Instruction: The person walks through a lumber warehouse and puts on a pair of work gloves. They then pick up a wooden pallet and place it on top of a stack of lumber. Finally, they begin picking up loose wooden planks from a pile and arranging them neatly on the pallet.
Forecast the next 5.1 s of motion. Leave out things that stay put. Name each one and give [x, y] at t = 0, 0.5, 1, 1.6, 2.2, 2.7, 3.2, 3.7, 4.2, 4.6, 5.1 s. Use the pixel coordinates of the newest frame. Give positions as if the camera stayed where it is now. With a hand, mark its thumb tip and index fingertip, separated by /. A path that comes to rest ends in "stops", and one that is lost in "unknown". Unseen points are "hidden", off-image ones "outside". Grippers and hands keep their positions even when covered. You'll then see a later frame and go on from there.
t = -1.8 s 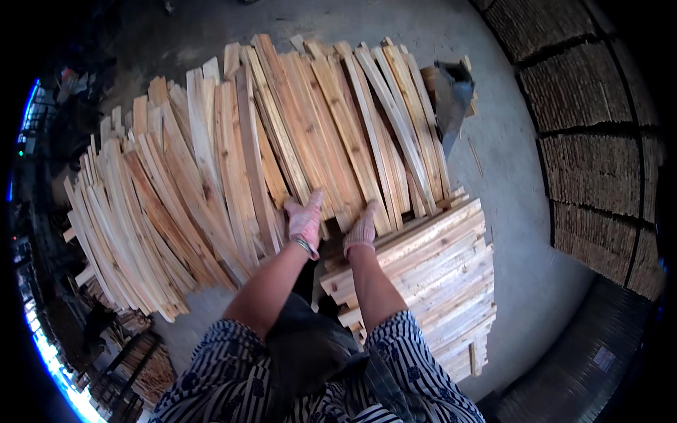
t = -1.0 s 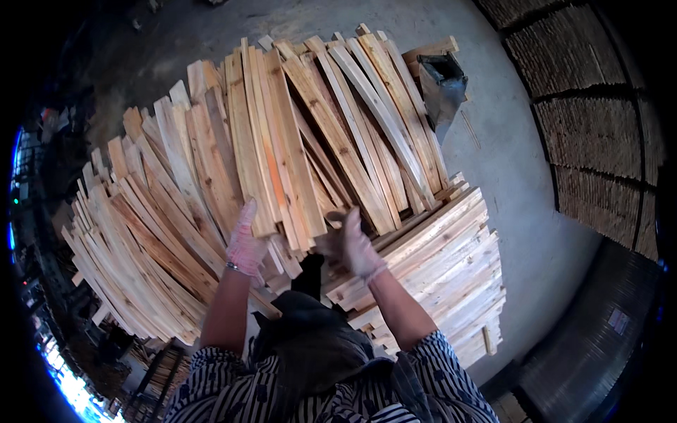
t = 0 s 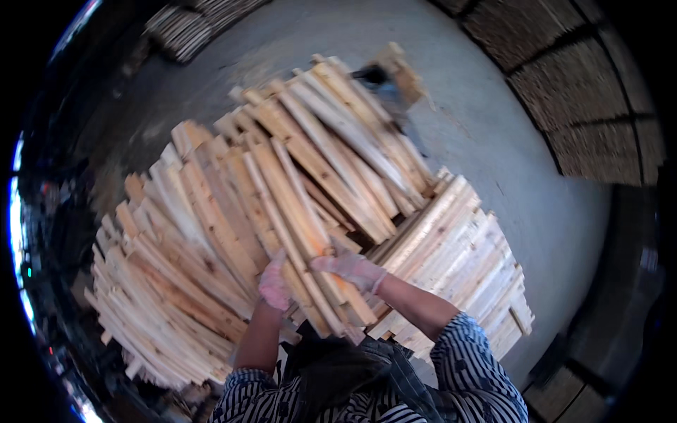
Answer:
bundle of wooden planks: [301, 238] [315, 276] [501, 302] [526, 309] [465, 296] [462, 292] [458, 291] [458, 287] [455, 282] [448, 294] [449, 294]
few light wooden planks: hidden hidden hidden hidden [499, 338] [493, 336] [488, 328] stops
orange-tinted wooden plank: hidden hidden hidden hidden hidden hidden hidden hidden [456, 295] [460, 291] [479, 310]
left hand: [285, 252]/[301, 247] [319, 325]/[304, 299] [462, 377]/[464, 339] [502, 346]/[511, 314] [477, 304]/[462, 284] [463, 299]/[462, 268] [465, 296]/[460, 265] [462, 293]/[457, 269] [445, 299]/[454, 283] [458, 296]/[456, 291] [463, 299]/[449, 285]
right hand: [313, 264]/[317, 241] [358, 339]/[354, 278] [458, 384]/[491, 324] [491, 350]/[522, 313] [493, 338]/[507, 339] [495, 341]/[496, 325] [489, 327]/[498, 319] [488, 328]/[498, 323] [484, 324]/[493, 317] [463, 299]/[473, 297] [479, 320]/[491, 315]

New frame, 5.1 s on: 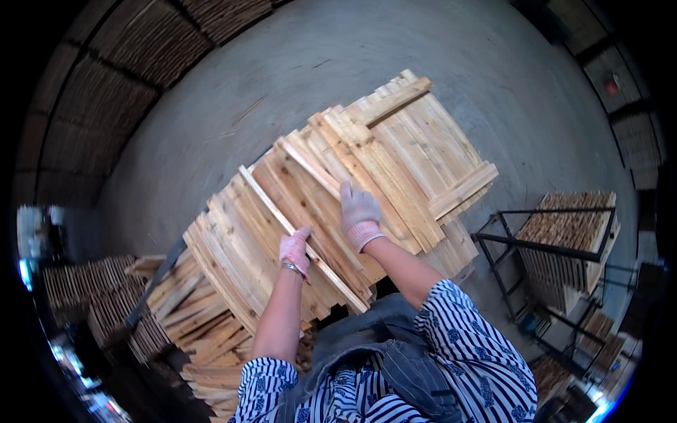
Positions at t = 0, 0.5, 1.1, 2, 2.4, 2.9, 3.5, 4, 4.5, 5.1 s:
bundle of wooden planks: [301, 241] [299, 241] [296, 242] [303, 242] [389, 174] [389, 153] [415, 150] hidden hidden hidden
orange-tinted wooden plank: [341, 196] [371, 182] [401, 181] [410, 181] hidden hidden hidden hidden hidden hidden
left hand: [307, 228]/[300, 233] [308, 226]/[298, 232] [301, 231]/[297, 230] [287, 226]/[300, 219] [365, 192]/[344, 178] [347, 246]/[311, 221] [360, 237]/[325, 211] [243, 293]/[236, 288] [221, 302]/[238, 295] [208, 295]/[226, 289]
right hand: [342, 207]/[348, 181] [397, 172]/[405, 156] [405, 175]/[413, 154] [319, 268]/[322, 221] [388, 217]/[411, 173] [406, 186]/[419, 156] [437, 176]/[438, 164] [310, 258]/[305, 244] [226, 273]/[200, 261] [218, 282]/[199, 263]

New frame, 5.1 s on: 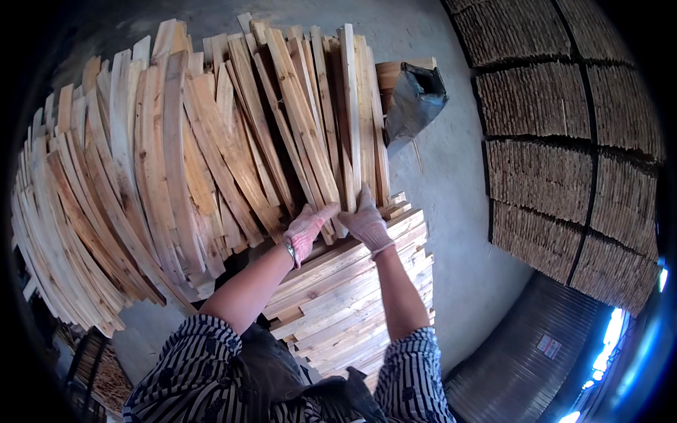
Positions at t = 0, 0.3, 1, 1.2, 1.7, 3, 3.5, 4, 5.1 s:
bundle of wooden planks: [307, 127] [305, 132] [266, 186] [269, 208] [274, 269] [440, 380] [385, 359] [364, 327] [359, 308]
pale wooden planks: [351, 116] [341, 118] [300, 165] [297, 175] [289, 259] [439, 385] [405, 377] [395, 363] [392, 375]
left hand: [335, 208]/[321, 211] [307, 201]/[292, 197] [273, 269]/[270, 252] [268, 273]/[264, 255] [267, 285]/[266, 264] [409, 394]/[419, 372] [396, 350]/[391, 342] [368, 329]/[367, 306] [364, 318]/[364, 289]
right hand: [341, 217]/[368, 185] [313, 216]/[342, 186] [315, 214]/[282, 221] [314, 221]/[275, 228] [282, 283]/[296, 248] [395, 384]/[416, 363] [388, 371]/[396, 371] [371, 365]/[382, 363] [378, 373]/[383, 371]

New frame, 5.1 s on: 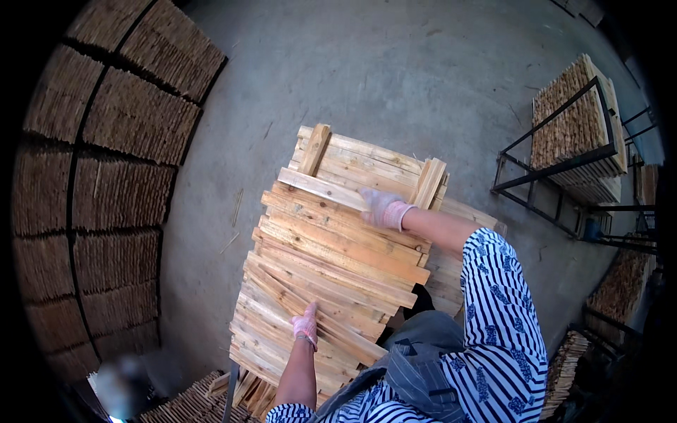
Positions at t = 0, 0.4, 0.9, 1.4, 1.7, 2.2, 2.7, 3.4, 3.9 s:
bundle of wooden planks: [312, 313] [313, 313] [329, 254] [364, 191] [359, 180] [360, 173] [375, 178] hidden hidden
pale wooden planks: [349, 198] [353, 189] [370, 198] hidden hidden hidden hidden hidden hidden
tan wooden plank: hidden hidden hidden hidden hidden [340, 245] [337, 260] [362, 151] [318, 237]
left hand: [315, 304]/[299, 314] [314, 302]/[297, 318] [313, 274]/[304, 266] [340, 302]/[300, 299] unknown
right hand: [365, 214]/[365, 188] [362, 199]/[374, 172] [341, 280]/[344, 250] [368, 200]/[374, 180] [365, 189]/[358, 159] [364, 188]/[365, 166] [360, 271]/[349, 261] [390, 171]/[389, 159] [312, 304]/[303, 297]

